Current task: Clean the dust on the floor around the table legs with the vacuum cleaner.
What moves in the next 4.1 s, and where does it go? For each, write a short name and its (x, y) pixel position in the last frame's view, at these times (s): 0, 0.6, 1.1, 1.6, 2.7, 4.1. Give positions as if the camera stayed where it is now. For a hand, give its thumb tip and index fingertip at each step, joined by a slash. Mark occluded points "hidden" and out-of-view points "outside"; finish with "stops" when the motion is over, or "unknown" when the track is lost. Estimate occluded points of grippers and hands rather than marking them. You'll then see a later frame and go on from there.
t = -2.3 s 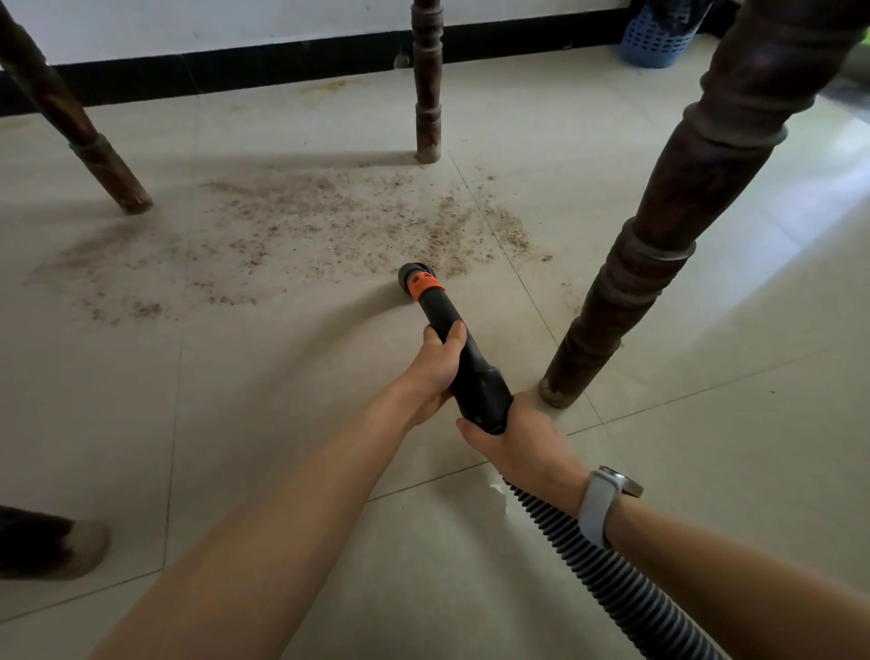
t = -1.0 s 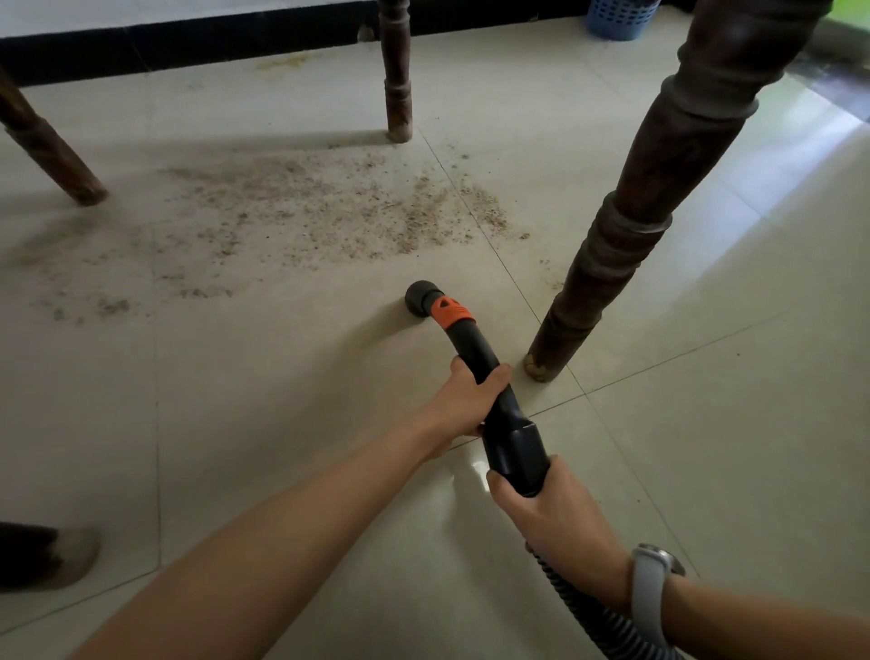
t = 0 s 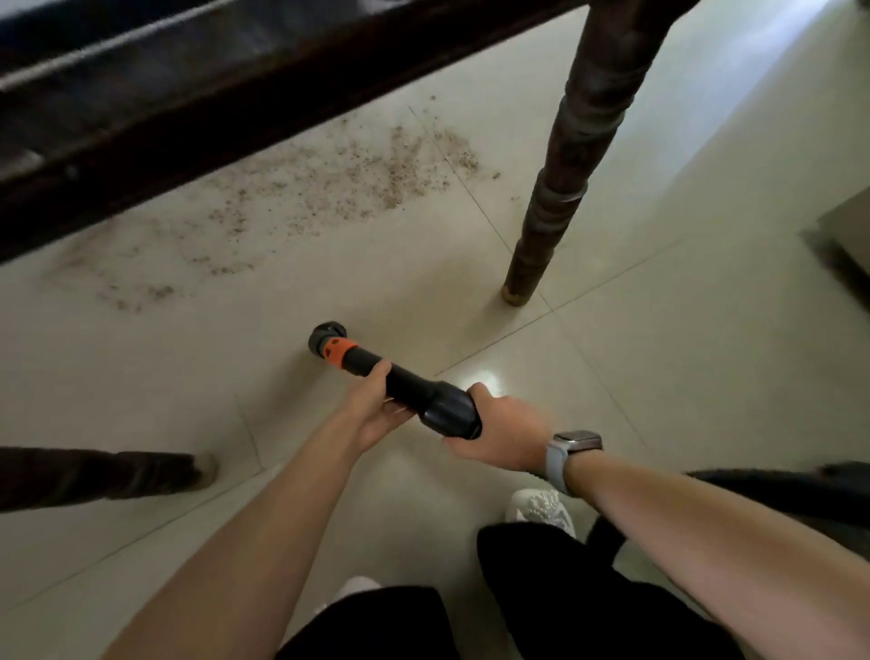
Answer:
black vacuum hose with orange-collared handle and round brush nozzle: (370, 367) outside hidden hidden hidden outside
left hand: (396, 363)/(400, 375) outside unknown

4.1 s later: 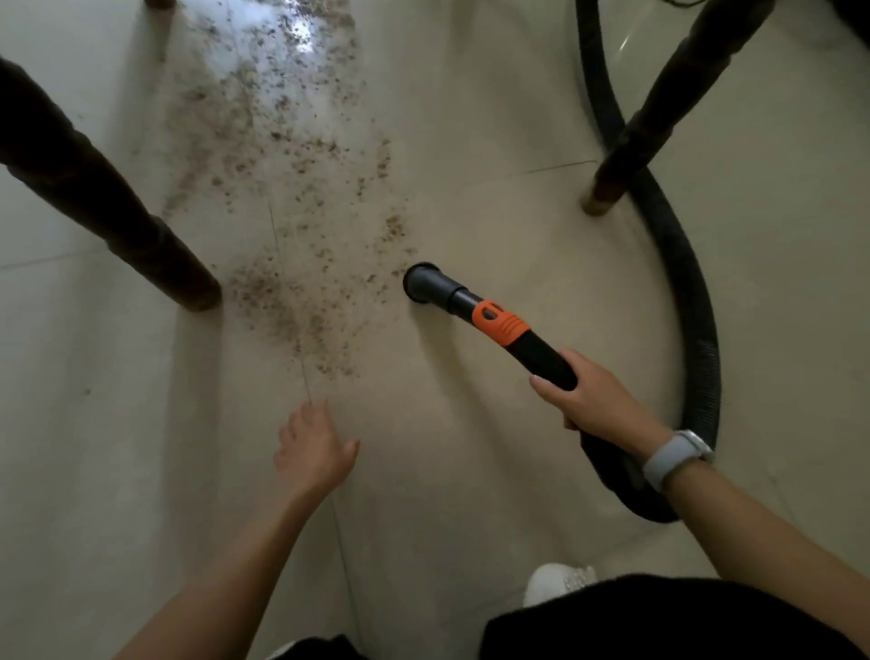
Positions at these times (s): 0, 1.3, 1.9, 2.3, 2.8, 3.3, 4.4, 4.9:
black vacuum hose with orange-collared handle and round brush nozzle: (533, 351) (514, 376) (547, 457) (496, 422) (460, 410) (408, 401) (213, 426) (328, 369)
left hand: (357, 435)/(317, 397) (346, 467)/(305, 412) (345, 468)/(305, 412) (325, 477)/(291, 418) (324, 479)/(270, 423) (322, 478)/(270, 422) (221, 520)/(127, 501) (238, 505)/(173, 473)
right hand: (527, 380)/(539, 374) (503, 390)/(515, 375) (537, 470)/(538, 452) (485, 429)/(489, 409) (448, 417)/(455, 398) (398, 413)/(405, 394) (217, 445)/(216, 434) (315, 384)/(328, 363)

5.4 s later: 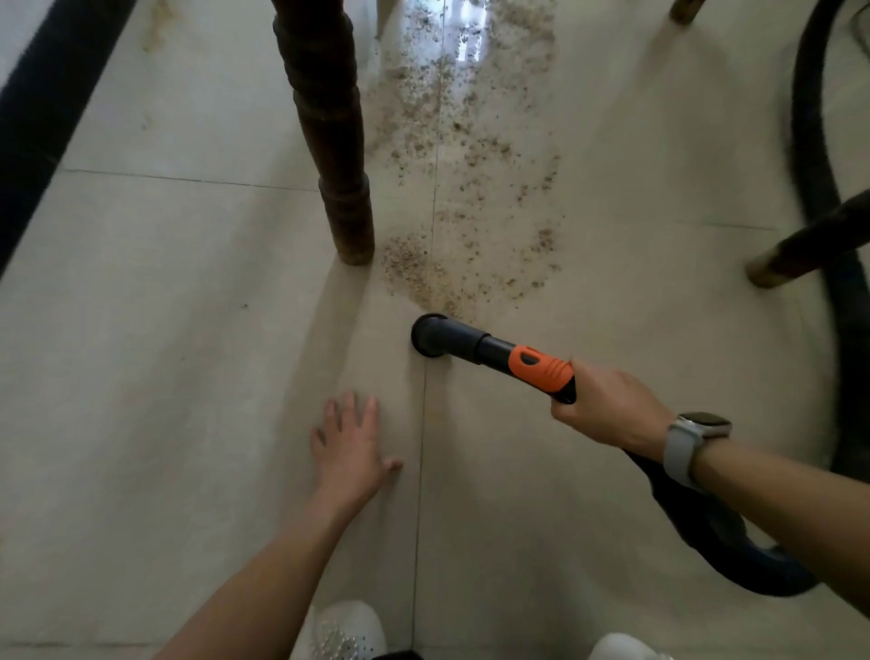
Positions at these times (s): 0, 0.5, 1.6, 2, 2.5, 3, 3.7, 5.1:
black vacuum hose with orange-collared handle and round brush nozzle: (565, 384) (586, 392) (470, 330) (478, 318) (535, 333) (589, 370) (635, 362) (658, 414)
left hand: (400, 450)/(369, 388) (420, 449)/(405, 391) (384, 451)/(358, 385) (384, 450)/(359, 385) (383, 449)/(359, 386) (399, 434)/(362, 386) (482, 373)/(475, 362) (638, 349)/(611, 336)
right hand: (552, 394)/(564, 379) (574, 396)/(589, 382) (457, 329)/(480, 314) (464, 322)/(490, 304) (516, 339)/(545, 325) (569, 371)/(597, 358) (604, 361)/(636, 359) (636, 421)/(662, 439)

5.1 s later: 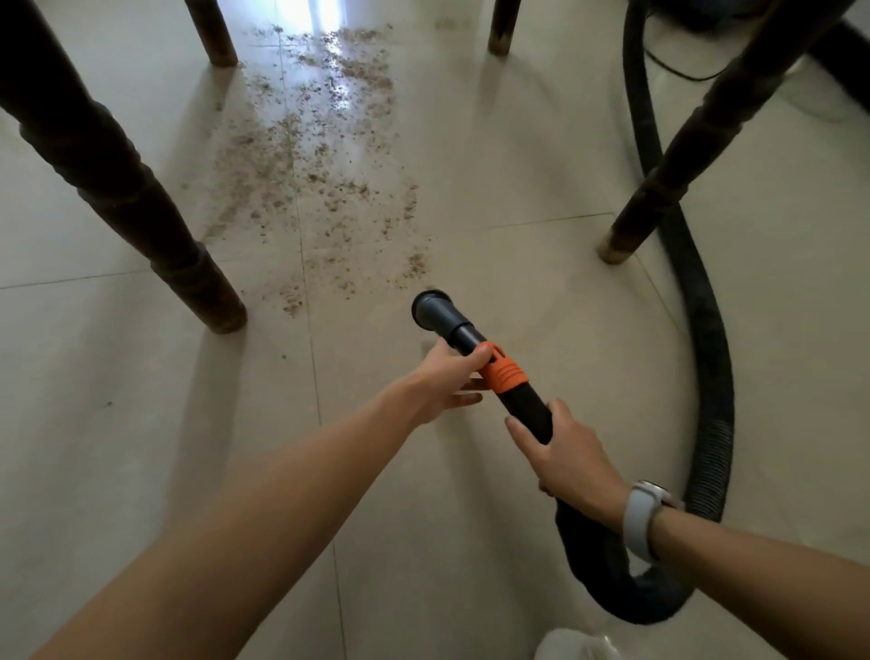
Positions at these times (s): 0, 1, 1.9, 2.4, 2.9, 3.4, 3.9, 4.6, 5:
black vacuum hose with orange-collared handle and round brush nozzle: (525, 404) (426, 401) (228, 429) (224, 424) (323, 421) (537, 392) (507, 372) (476, 326) (484, 344)
left hand: (493, 349)/(476, 342) (397, 367)/(365, 361) (181, 404)/(176, 411) (170, 405)/(163, 422) (278, 387)/(262, 396) (511, 356)/(497, 363) (417, 351)/(416, 360) (494, 422)/(496, 428) (469, 431)/(469, 450)
right hand: (504, 417)/(532, 427) (400, 414)/(416, 418) (196, 455)/(229, 455) (191, 452)/(227, 452) (291, 442)/(320, 438) (514, 402)/(537, 410) (487, 382)/(508, 392) (453, 325)/(458, 352) (461, 342)/(461, 370)

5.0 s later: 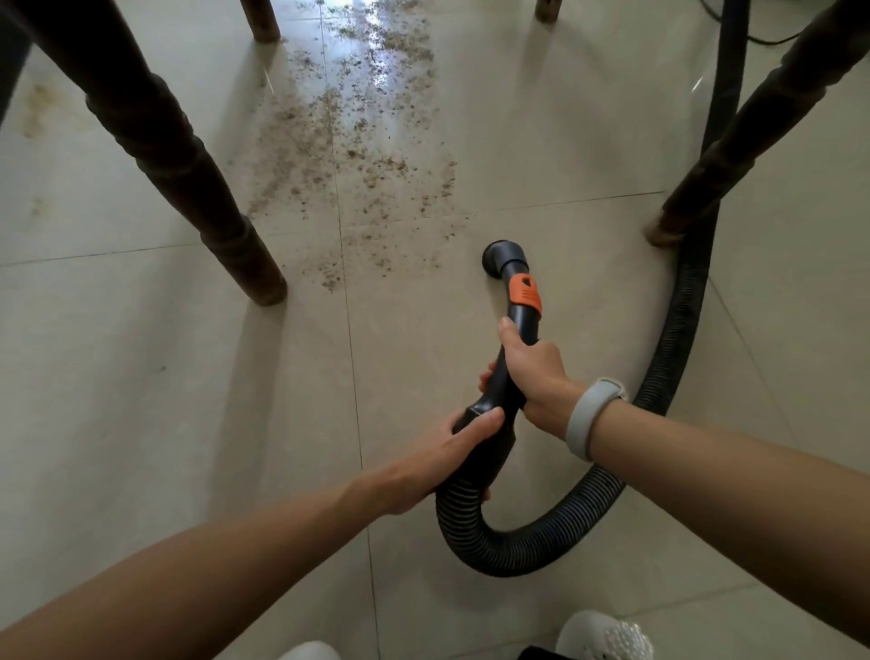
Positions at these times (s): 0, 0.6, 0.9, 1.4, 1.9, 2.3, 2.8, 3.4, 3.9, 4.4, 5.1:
black vacuum hose with orange-collared handle and round brush nozzle: (523, 324) (503, 272) (489, 255) (466, 290) (492, 323) (425, 322) (382, 344) (326, 310) (353, 303) (422, 291) (358, 303)
left hand: (505, 410)/(504, 430) (479, 344)/(480, 370) (463, 320)/(463, 350) (461, 374)/(464, 387) (503, 412)/(507, 433) (440, 401)/(452, 422) (411, 398)/(434, 419) (352, 362)/(377, 387) (369, 359)/(395, 382) (419, 349)/(437, 371) (376, 358)/(396, 380)
right hand: (499, 321)/(498, 349) (488, 264)/(482, 300) (467, 249)/(472, 276) (450, 275)/(454, 300) (470, 308)/(477, 332) (400, 311)/(409, 326) (356, 336)/(367, 352) (302, 303)/(320, 318) (333, 301)/(344, 312) (407, 287)/(413, 301) (339, 297)/(347, 310)

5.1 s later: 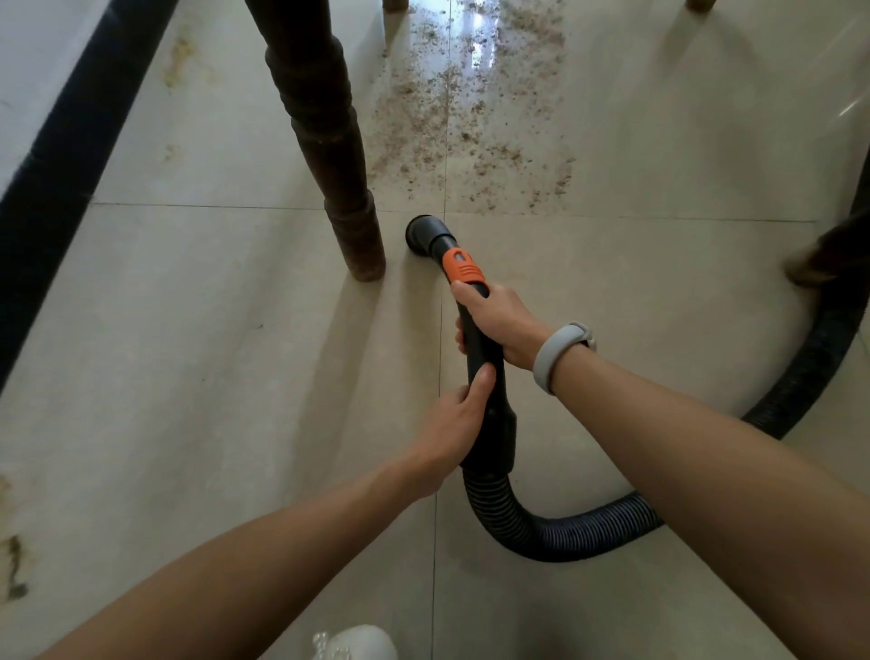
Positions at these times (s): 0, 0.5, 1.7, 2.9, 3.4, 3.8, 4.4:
black vacuum hose with orange-collared handle and round brush nozzle: (473, 298) (434, 282) (570, 361) (547, 342) (522, 316) (569, 350) (683, 394)
left hand: (487, 360)/(501, 386) (456, 333)/(478, 379) (555, 298)/(532, 308) (531, 299)/(465, 280) (510, 275)/(450, 258) (545, 290)/(522, 289) (671, 340)/(649, 331)
right hand: (452, 289)/(457, 303) (410, 270)/(418, 289) (573, 412)/(570, 415) (531, 358)/(544, 366) (507, 335)/(521, 341) (558, 376)/(571, 383) (665, 411)/(689, 408)

